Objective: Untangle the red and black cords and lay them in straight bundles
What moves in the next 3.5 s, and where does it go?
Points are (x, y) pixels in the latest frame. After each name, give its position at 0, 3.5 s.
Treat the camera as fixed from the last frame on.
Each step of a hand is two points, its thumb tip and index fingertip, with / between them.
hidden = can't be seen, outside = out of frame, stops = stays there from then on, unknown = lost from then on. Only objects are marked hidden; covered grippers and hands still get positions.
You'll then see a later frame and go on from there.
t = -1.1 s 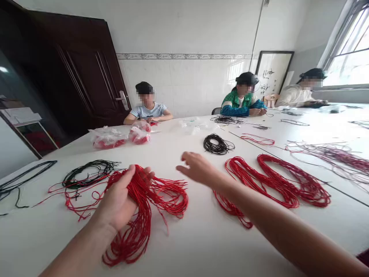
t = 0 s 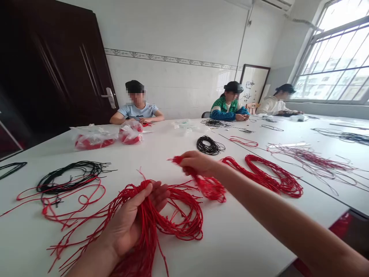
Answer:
large red cord bundle: (147, 223) (187, 247)
small red cord bundle: (277, 174) (242, 182)
left hand: (153, 189)/(159, 184) (185, 215)/(194, 212)
right hand: (180, 165)/(180, 168) (226, 166)/(222, 164)

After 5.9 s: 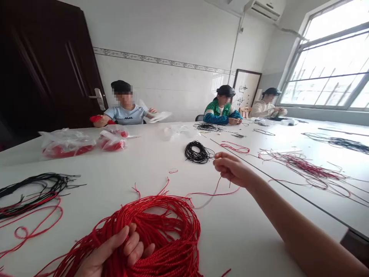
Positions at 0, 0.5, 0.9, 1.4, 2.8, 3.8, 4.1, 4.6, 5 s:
large red cord bundle: (142, 256) (149, 244) (147, 269) (156, 253) (181, 222) (179, 234) stops
single red cord: (218, 186) (219, 197) (211, 206) (199, 195) (165, 199) (190, 174) (176, 185) (165, 191) (152, 159)
right hand: (215, 158)/(215, 157) (218, 185)/(222, 183) (225, 209)/(221, 197) (194, 164)/(197, 172) (177, 191)/(187, 191) (173, 185)/(171, 184) (180, 141)/(179, 151) (157, 167)/(151, 168) (162, 170)/(159, 176)

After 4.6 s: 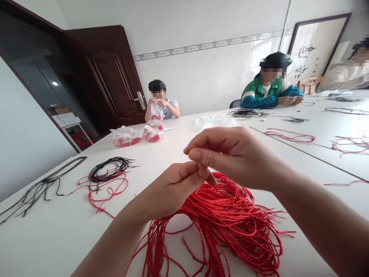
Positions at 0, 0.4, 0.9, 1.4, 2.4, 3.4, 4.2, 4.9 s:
large red cord bundle: (222, 215) (222, 215) (222, 215) (222, 215) (204, 202) (212, 207) (213, 204) (209, 207)
single red cord: (203, 171) (189, 143) (187, 142) (188, 157) (174, 163) (188, 153) (195, 166) (186, 165)
left hand: (208, 173)/(214, 188) (187, 153)/(193, 168) (187, 153)/(192, 168) (187, 157)/(192, 164) (176, 165)/(171, 176) (203, 174)/(201, 171) (189, 166)/(196, 166) (185, 167)/(192, 158)
right hand: (196, 148)/(189, 150) (199, 153)/(196, 158) (196, 161)/(187, 158) (193, 167)/(190, 169) (207, 168)/(209, 165) (189, 160)/(194, 168) (205, 164)/(204, 168) (192, 166)/(185, 169)

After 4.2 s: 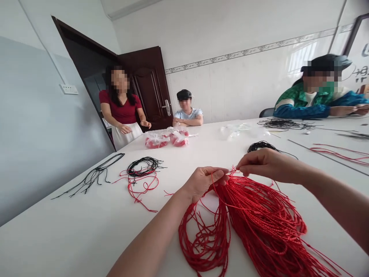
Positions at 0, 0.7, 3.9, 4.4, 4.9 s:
single red cord: (229, 172) (221, 169) hidden hidden hidden
loose looped red cords: (141, 187) (141, 187) (149, 211) (173, 203) (196, 195)
left hand: (224, 171)/(229, 173) (220, 172)/(228, 164) unknown
right hand: (241, 171)/(239, 175) (228, 172)/(220, 174) (166, 214)/(163, 211) unknown

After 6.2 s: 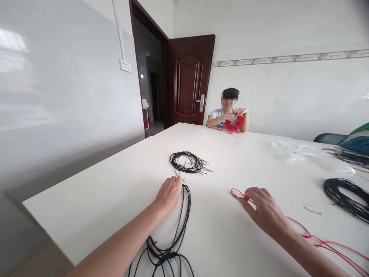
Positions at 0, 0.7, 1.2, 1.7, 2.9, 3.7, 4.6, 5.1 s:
loose looped red cords: (300, 229) (283, 221) (277, 216) (277, 216) (277, 216) (277, 216) outside (330, 238)
knotted black cords: (173, 231) (189, 214) (194, 211) (204, 204) (194, 214) (183, 217) hidden hidden
coiled black cord bundle: (188, 162) (188, 162) (188, 162) (188, 162) hidden (216, 160) hidden hidden
left hand: (186, 187)/(183, 187) (204, 187)/(205, 185) (195, 170)/(206, 170) (209, 178)/(205, 171) (196, 180)/(198, 180) (191, 172)/(191, 173) unknown
right hand: (241, 200)/(246, 206) (274, 218)/(274, 220) (206, 182)/(203, 191) (214, 181)/(208, 191) unknown

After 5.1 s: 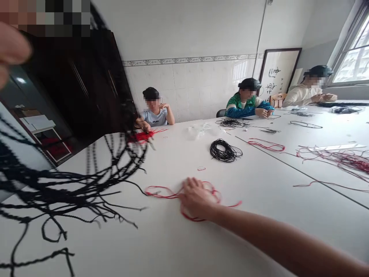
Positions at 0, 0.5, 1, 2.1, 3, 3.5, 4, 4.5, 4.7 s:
loose looped red cords: (193, 199) (125, 215) stops
knotted black cords: hidden (175, 256) (181, 211) (153, 188) (174, 215) (179, 201) (178, 181) (172, 180) (163, 175)
coiled black cord bundle: hidden (177, 192) (182, 198) (159, 135) (175, 174) (179, 149) (179, 114) (194, 123) (198, 124)
right hand: (182, 199)/(181, 196) (188, 155)/(188, 155) (180, 182)/(180, 185) (134, 122)/(139, 119) (172, 167)/(176, 170) (170, 129)/(173, 138) (173, 87)/(170, 88) (192, 91)/(191, 90) (197, 94)/(195, 93)

